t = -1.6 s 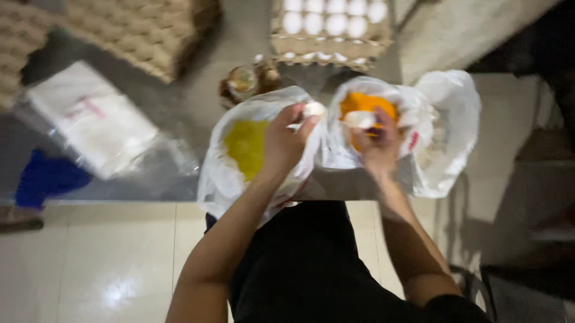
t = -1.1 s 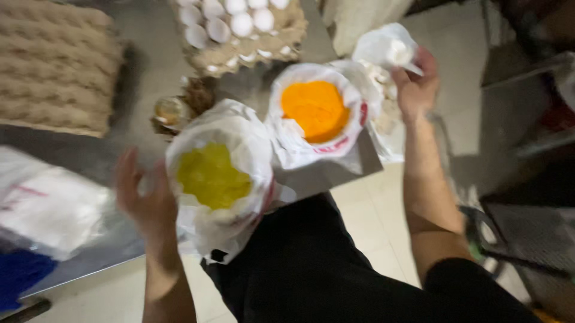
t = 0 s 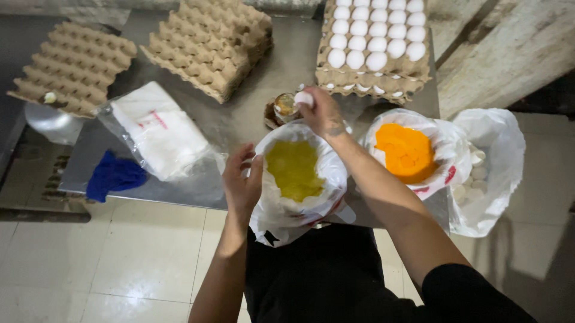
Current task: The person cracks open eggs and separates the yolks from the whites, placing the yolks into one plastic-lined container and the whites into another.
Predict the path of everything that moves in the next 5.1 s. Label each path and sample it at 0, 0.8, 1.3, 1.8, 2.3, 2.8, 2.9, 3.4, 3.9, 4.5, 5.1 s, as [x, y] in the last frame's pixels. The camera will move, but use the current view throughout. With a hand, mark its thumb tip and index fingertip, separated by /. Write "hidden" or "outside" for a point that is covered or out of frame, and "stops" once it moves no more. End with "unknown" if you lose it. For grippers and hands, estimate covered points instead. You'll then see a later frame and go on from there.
white egg: [304, 100] [308, 140] [308, 151] [306, 147] [309, 139] [306, 130] [305, 129] [306, 132] [329, 123] [412, 138] [303, 140]
left hand: [257, 158]/[250, 145] [305, 141]/[302, 126] [307, 148]/[306, 146] [294, 134]/[295, 128] [283, 149]/[285, 139] [299, 161]/[288, 133] [302, 163]/[286, 128] [306, 168]/[288, 125] [294, 156]/[289, 140] [294, 157]/[287, 143] [300, 152]/[288, 133]
right hand: [301, 106]/[306, 92] [320, 139]/[309, 132] [307, 153]/[305, 139] [313, 155]/[311, 138] [319, 148]/[320, 129] [322, 133]/[320, 116] [324, 131]/[320, 113] [329, 126]/[314, 117] [348, 129]/[339, 112] [413, 150]/[424, 134] [314, 148]/[312, 134]

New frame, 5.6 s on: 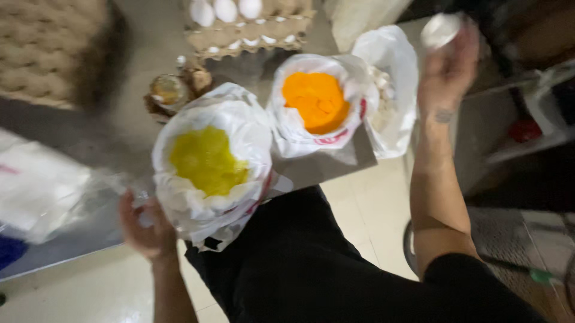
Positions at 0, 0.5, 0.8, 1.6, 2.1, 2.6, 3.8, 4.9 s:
white egg: [250, 7] [240, 13] [237, 16] [197, 91] [208, 125] [213, 132] [266, 86] hidden
white egg: [226, 10] [226, 10] [226, 10] [226, 10] [226, 10] [226, 10] [226, 10] [200, 9]
left hand: [152, 197]/[129, 192] [149, 197]/[128, 190] [138, 198]/[115, 191] [160, 160]/[141, 148] [205, 137]/[194, 123] [211, 138]/[209, 134] [196, 119]/[177, 95] [196, 194]/[155, 187]
right hand: [432, 48]/[454, 33] [240, 22]/outside [228, 30]/[235, 5] [209, 85]/[197, 81] [213, 142]/[205, 117] [219, 140]/[210, 125] [276, 100]/[273, 74] [210, 23]/outside

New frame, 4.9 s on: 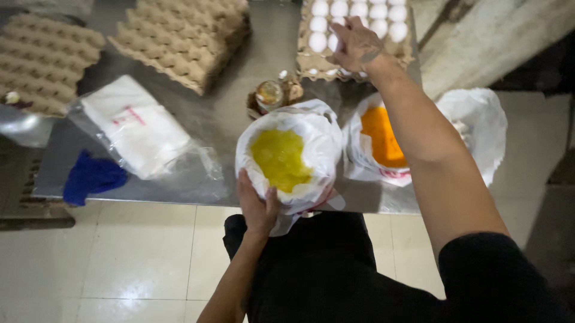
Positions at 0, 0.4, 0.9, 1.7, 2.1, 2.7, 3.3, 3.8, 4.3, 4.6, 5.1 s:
white egg: [335, 42] [329, 61] [291, 97] [317, 136] [315, 138] [310, 134] [297, 141] [288, 132] [287, 128] [302, 121] [423, 123]
left hand: [273, 189]/[244, 171] [270, 173]/[250, 153] [233, 159]/[219, 146] [308, 140]/[307, 126] [312, 138]/[308, 131] [283, 122]/[281, 113] [291, 141]/[291, 135] [277, 131]/[276, 121] [272, 124]/[275, 115] [286, 119]/[289, 110] [405, 124]/[407, 112]
right hand: [336, 54]/[334, 24] [323, 69]/[335, 44] [293, 99]/[296, 82] [311, 147]/[312, 126] [314, 144]/[312, 126] [316, 143]/[319, 122] [313, 145]/[308, 127] [319, 153]/[337, 123] [310, 162]/[335, 122] [382, 144]/[417, 123] [422, 153]/[448, 137]

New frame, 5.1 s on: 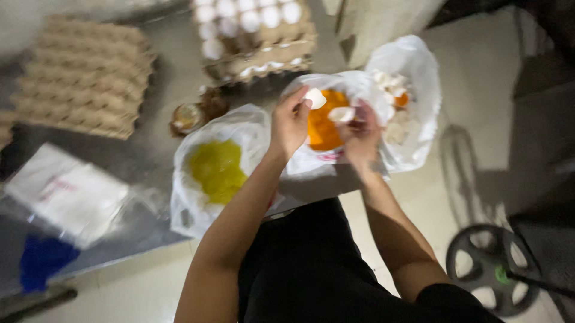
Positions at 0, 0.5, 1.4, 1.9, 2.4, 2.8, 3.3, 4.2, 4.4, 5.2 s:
white egg: [314, 99] [419, 62] hidden hidden hidden hidden hidden hidden hidden hidden
white egg: [212, 48] [212, 48] [203, 49] [184, 100] [206, 117] [207, 152] [208, 157] [215, 140] [215, 138] [212, 142]
left hand: [310, 102]/[308, 88] [243, 138]/[226, 113] [158, 206]/[139, 202] [158, 207]/[140, 203] [142, 185]/[118, 181] [197, 163]/[189, 151] [199, 167]/[199, 156] [170, 147]/[176, 137] [185, 156]/[186, 144] [204, 156]/[204, 144]
right hand: [340, 122]/[358, 99] [411, 80]/[430, 59] [200, 66]/[196, 38] [185, 110]/[178, 91] [216, 106]/[211, 112] [220, 162]/[210, 139] [210, 164]/[201, 149] [229, 144]/[221, 128] [229, 144]/[220, 127] [216, 151]/[200, 132]

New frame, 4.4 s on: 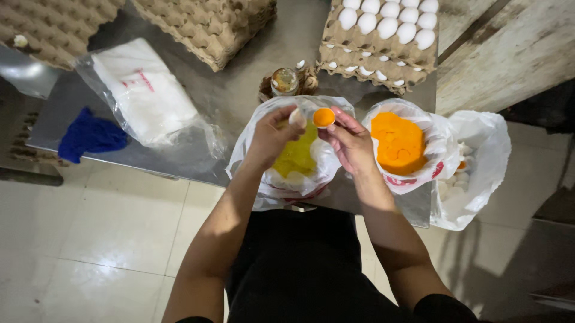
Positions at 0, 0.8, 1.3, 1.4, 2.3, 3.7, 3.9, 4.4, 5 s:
white egg: [323, 118] [308, 122] [312, 117] [311, 113] [330, 112] hidden hidden hidden hidden
white egg: [425, 39] [425, 39] [425, 39] [425, 39] [425, 39] [431, 15] [379, 41] [305, 69] [307, 101]
left hand: [296, 119]/[297, 109] [306, 128]/[307, 117] [296, 126]/[286, 107] [300, 135]/[286, 107] [294, 125]/[273, 102] [237, 147]/[225, 137] [239, 145]/[228, 134] [237, 146]/[225, 135] [294, 107]/[288, 86]
right hand: [333, 129]/[333, 110] [332, 129]/[334, 106] [327, 127]/[331, 107] [328, 124]/[332, 103] [338, 124]/[348, 104] [418, 38]/[421, 19] [383, 49]/[383, 39] [304, 74]/[313, 57] [325, 95]/[312, 97]

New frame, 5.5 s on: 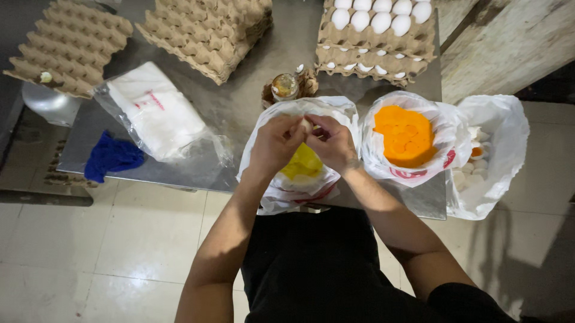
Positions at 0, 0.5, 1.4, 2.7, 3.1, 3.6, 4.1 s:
white egg: [306, 126] [309, 125] [312, 114] [309, 106] [381, 117] [509, 90] hidden
left hand: [306, 127]/[303, 117] [307, 125]/[304, 118] [292, 138]/[287, 122] [296, 128]/[282, 113] [265, 135]/[247, 120] [224, 158]/[216, 148] [232, 155]/[222, 147]
right hand: [306, 135]/[306, 116] [313, 136]/[312, 118] [319, 128]/[322, 105] [314, 119]/[324, 99] [382, 128]/[396, 108] [497, 104]/[516, 91] [410, 37]/[417, 19]

